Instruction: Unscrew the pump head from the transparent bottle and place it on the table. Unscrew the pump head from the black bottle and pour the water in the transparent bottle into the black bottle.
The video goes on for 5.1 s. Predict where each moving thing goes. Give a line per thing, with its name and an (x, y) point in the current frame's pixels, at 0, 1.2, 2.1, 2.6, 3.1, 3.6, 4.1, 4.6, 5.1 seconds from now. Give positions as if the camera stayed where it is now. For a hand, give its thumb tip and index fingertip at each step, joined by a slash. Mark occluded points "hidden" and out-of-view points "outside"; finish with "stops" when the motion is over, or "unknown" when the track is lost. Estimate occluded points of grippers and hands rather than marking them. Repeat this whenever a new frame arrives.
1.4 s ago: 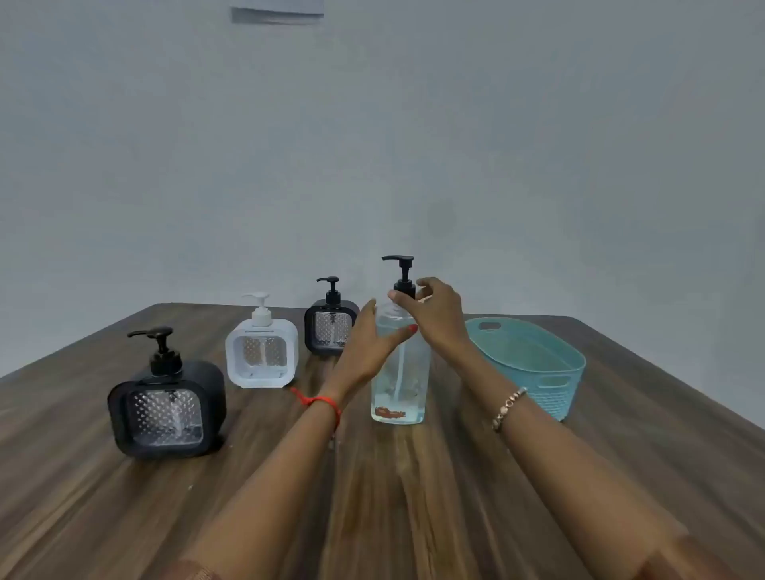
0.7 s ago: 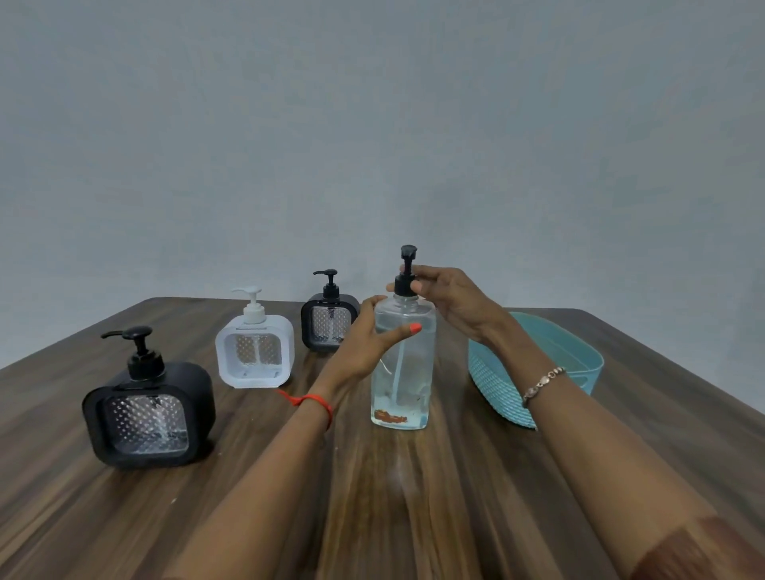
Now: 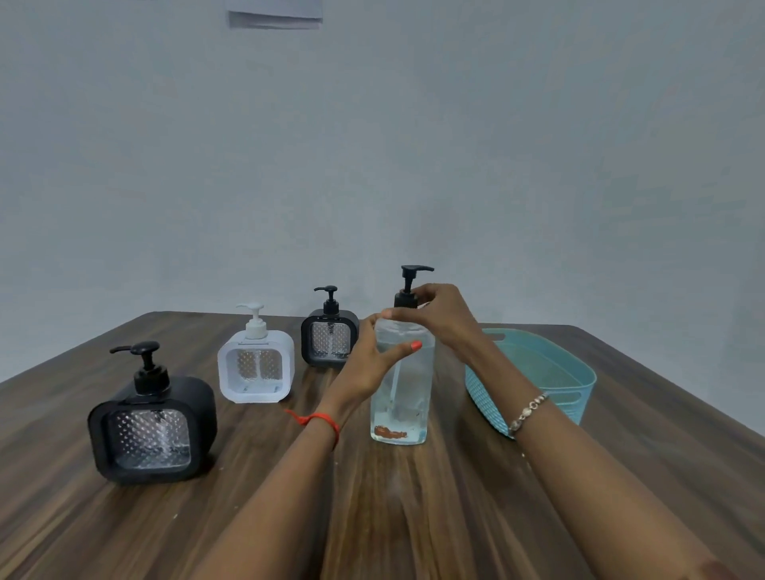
black pump head with long tube: (406, 297) (419, 267) (502, 166) (500, 282) (464, 449) stops
black square bottle: (153, 431) (153, 431) (153, 431) (153, 431) (153, 431) (153, 431) (153, 431) (146, 444) (256, 431)
black pump head with short tube: (151, 377) (151, 377) (151, 377) (151, 377) (151, 377) (151, 377) (156, 373) (161, 370) (272, 348)
left hand: (417, 340)/(396, 314) (419, 338)/(390, 314) (419, 343)/(392, 316) (419, 343)/(394, 316) (417, 344)/(389, 315) (415, 346)/(385, 326) (190, 356)/(196, 351) (152, 426)/(116, 382) (271, 420)/(266, 385)
right hand: (385, 312)/(398, 303) (405, 270)/(406, 268) (481, 156)/(483, 162) (478, 298)/(488, 259) (465, 446)/(439, 423) (446, 361)/(429, 351) (208, 366)/(219, 344) (132, 383)/(154, 375) (241, 364)/(274, 372)

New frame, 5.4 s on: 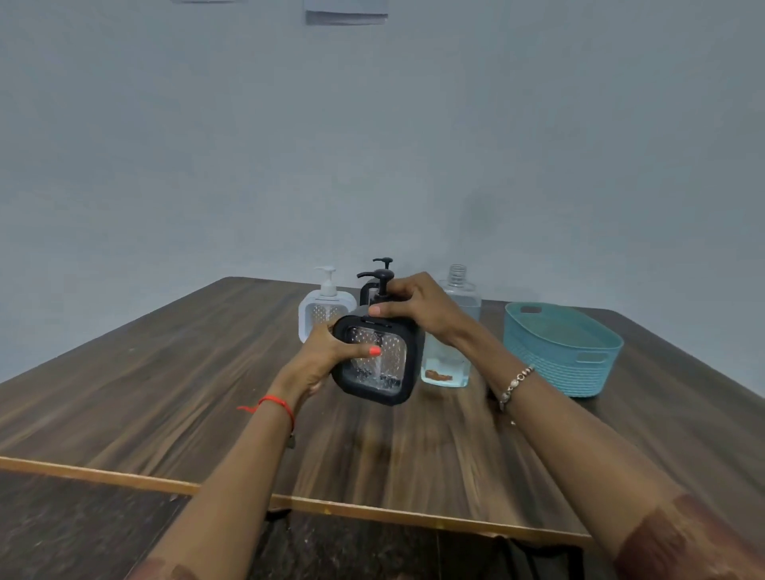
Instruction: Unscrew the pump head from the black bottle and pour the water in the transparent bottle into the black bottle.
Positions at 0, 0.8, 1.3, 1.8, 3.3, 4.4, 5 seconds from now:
transparent bottle: (452, 332) (452, 332) (452, 332) (452, 332) (452, 329) (483, 299) (485, 300)
black square bottle: (378, 358) (400, 351) (399, 342) (388, 347) (395, 288) (407, 291) (407, 291)
black pump head with short tube: (384, 295) (413, 292) (405, 281) (426, 250) (411, 415) stops
left hand: (385, 362)/(378, 324) (406, 346)/(388, 321) (404, 332)/(385, 310) (390, 342)/(379, 318) (390, 277)/(379, 264) (418, 292)/(393, 269) (422, 297)/(393, 274)
right hand: (370, 310)/(372, 311) (395, 303)/(404, 298) (389, 288)/(405, 290) (428, 256)/(417, 246) (437, 321)/(453, 297) (454, 300)/(475, 263) (456, 308)/(467, 264)

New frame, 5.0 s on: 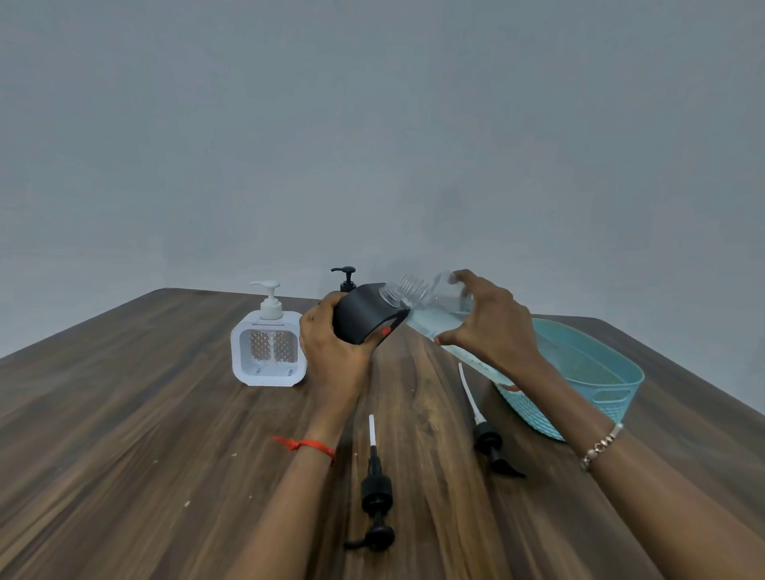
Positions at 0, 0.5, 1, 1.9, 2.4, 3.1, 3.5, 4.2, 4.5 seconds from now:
transparent bottle: (472, 329) (475, 327) (480, 323) (479, 323) (484, 326) (490, 326) stops
black square bottle: (369, 317) (372, 327) (373, 332) (371, 338) (372, 342) stops
left hand: (390, 324)/(351, 293) (391, 331)/(351, 301) (391, 332)/(351, 304) (389, 337)/(348, 311) (388, 338)/(345, 313) (390, 338)/(348, 315) stops
right hand: (434, 338)/(447, 279) (440, 337)/(447, 277) (444, 333)/(446, 276) (442, 338)/(444, 278) (449, 339)/(446, 281) stops

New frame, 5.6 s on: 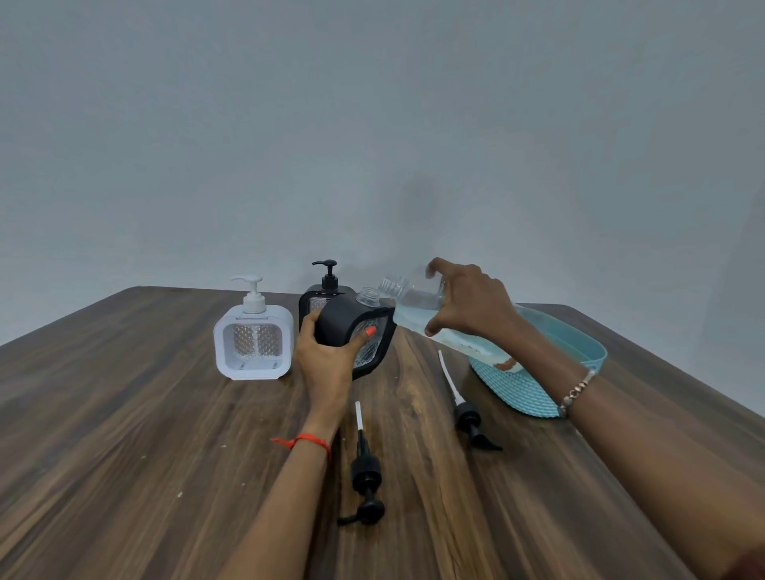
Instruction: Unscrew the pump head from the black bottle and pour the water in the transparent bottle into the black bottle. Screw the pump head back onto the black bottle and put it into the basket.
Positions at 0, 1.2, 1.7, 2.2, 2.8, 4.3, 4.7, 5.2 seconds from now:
transparent bottle: (454, 319) (423, 345) stops
black pump head with short tube: (366, 472) (366, 472) (367, 482) (411, 210) (391, 199) (361, 290) (361, 288) (353, 284)
left hand: (372, 325)/(331, 304) (346, 332)/(320, 314) (342, 333)/(319, 314) (350, 330)/(327, 307) (352, 333)/(331, 308) (353, 336)/(334, 306) (354, 335)/(334, 305) (347, 332)/(327, 303)
right hand: (424, 331)/(426, 275) (414, 346)/(440, 294) (376, 458)/(327, 451) (387, 218)/(394, 212) (369, 207)/(375, 211) (337, 280)/(357, 299) (347, 290)/(362, 284) (329, 288)/(340, 281)

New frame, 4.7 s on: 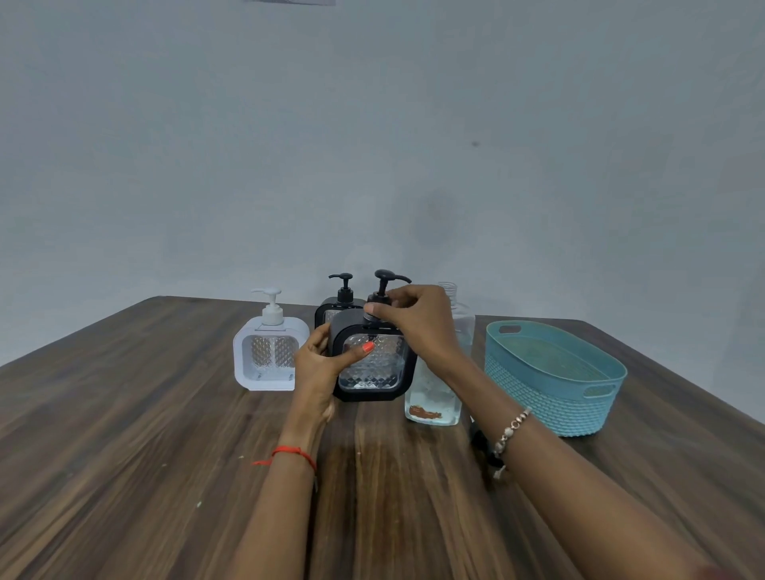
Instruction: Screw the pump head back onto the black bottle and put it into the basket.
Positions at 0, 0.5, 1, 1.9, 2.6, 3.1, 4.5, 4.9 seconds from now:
black square bottle: (373, 358) (369, 356) (363, 356) (356, 357) (355, 357) (353, 359) (559, 329) (561, 347)
black pump head with short tube: (379, 303) (371, 299) (362, 299) (355, 298) (356, 298) (354, 299) (585, 271) (577, 305)
left hand: (371, 348)/(351, 319) (364, 346)/(344, 317) (356, 344)/(338, 319) (351, 346)/(337, 322) (354, 347)/(335, 324) (354, 344)/(332, 323) (575, 311)/(569, 293) (574, 336)/(567, 327)
right hand: (365, 305)/(379, 298) (348, 302)/(358, 295) (355, 304)/(352, 291) (341, 310)/(349, 295) (328, 302)/(345, 313) (332, 300)/(341, 304) (614, 323)/(613, 284) (602, 342)/(595, 308)

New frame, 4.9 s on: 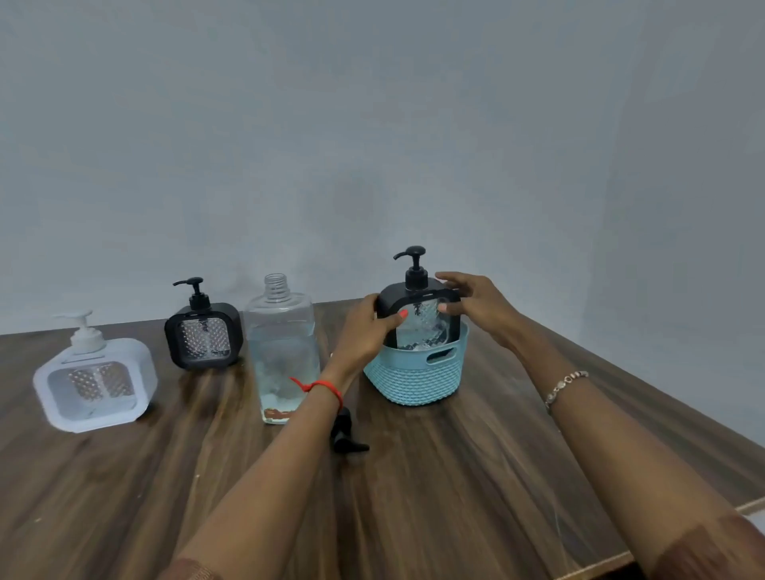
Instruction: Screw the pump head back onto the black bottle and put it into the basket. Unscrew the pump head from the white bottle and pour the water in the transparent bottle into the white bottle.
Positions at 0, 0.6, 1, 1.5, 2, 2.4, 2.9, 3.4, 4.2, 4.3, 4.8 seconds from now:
black square bottle: (420, 318) (419, 346) (417, 345) (418, 344) (424, 342) stops
black pump head with short tube: (416, 276) (420, 317) stops
white square bottle: (97, 385) (97, 385) (97, 385) (97, 385) (97, 385) (97, 385) (101, 385) (123, 394) (148, 421) (153, 406) (153, 400)
white pump head: (85, 334) (85, 334) (85, 334) (85, 334) (85, 334) (85, 334) (83, 334) (98, 336) (132, 335) (116, 326) (122, 317)
left hand: (408, 308)/(404, 300) (405, 337)/(395, 341) (407, 334)/(391, 344) (400, 331)/(396, 337) (260, 330)/(274, 344) (81, 370)/(79, 361) (88, 373)/(90, 360) (99, 392)/(90, 375) (107, 427)/(133, 380) (110, 413)/(131, 369) (117, 403)/(121, 363)
right hand: (441, 309)/(435, 277) (442, 340)/(431, 321) (440, 329)/(433, 334) (442, 315)/(444, 338) (316, 280)/(310, 275) (111, 328)/(124, 324) (108, 383)/(144, 337) (112, 373)/(134, 347) (113, 364)/(113, 335) (97, 353)/(129, 342) (96, 332)/(113, 335)

